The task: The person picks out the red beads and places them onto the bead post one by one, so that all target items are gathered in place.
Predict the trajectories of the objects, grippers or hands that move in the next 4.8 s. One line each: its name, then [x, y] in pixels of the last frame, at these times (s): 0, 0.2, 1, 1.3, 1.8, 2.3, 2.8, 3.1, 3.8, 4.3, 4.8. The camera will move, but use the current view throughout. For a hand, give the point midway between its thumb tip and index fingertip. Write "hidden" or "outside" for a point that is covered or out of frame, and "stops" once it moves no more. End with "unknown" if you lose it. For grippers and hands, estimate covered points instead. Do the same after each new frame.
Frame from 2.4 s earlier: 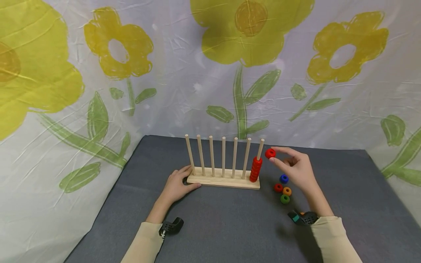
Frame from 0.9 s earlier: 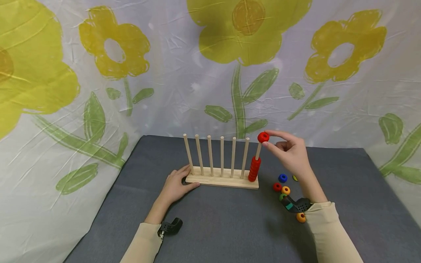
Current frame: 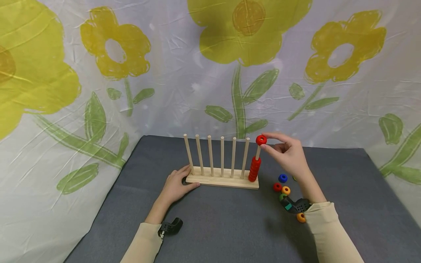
red bead: [261, 140] [261, 141] [261, 143] [260, 143] [257, 156] stops
orange bead: [285, 190] [285, 190] [285, 190] [285, 190] [285, 190] [285, 190] [285, 190] [285, 190] [285, 190] [285, 192] [278, 197]
green bead: [282, 197] [282, 197] [282, 197] [282, 197] [282, 197] [282, 197] [282, 197] [282, 197] [282, 197] [283, 200] [282, 207]
right hand: [256, 141] [256, 142] [255, 143] [255, 143] [255, 143] [260, 146] [279, 161] [287, 168] [286, 177] [281, 184] [273, 186]

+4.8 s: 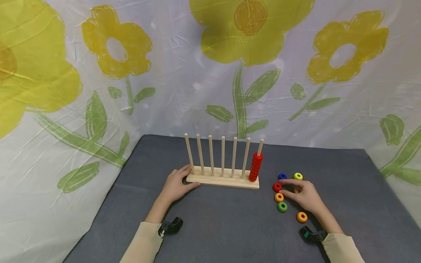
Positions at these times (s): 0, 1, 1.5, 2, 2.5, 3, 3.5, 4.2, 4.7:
red bead: [277, 187] [278, 187] [282, 183] [289, 177] [290, 173] [286, 172] [278, 165] [270, 155] [268, 152]
right hand: [273, 186] [272, 186] [277, 183] [282, 177] [285, 174] [280, 173] [272, 166] [264, 156] [262, 153]

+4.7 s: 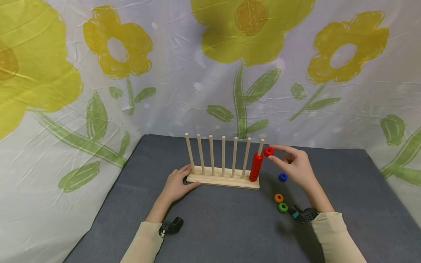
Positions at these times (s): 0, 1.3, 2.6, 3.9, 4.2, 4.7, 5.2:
red bead: [268, 152] [272, 141] [264, 137] [262, 142] [262, 142] [261, 146] [259, 152]
right hand: [263, 153] [267, 142] [260, 139] [257, 143] [257, 143] stops

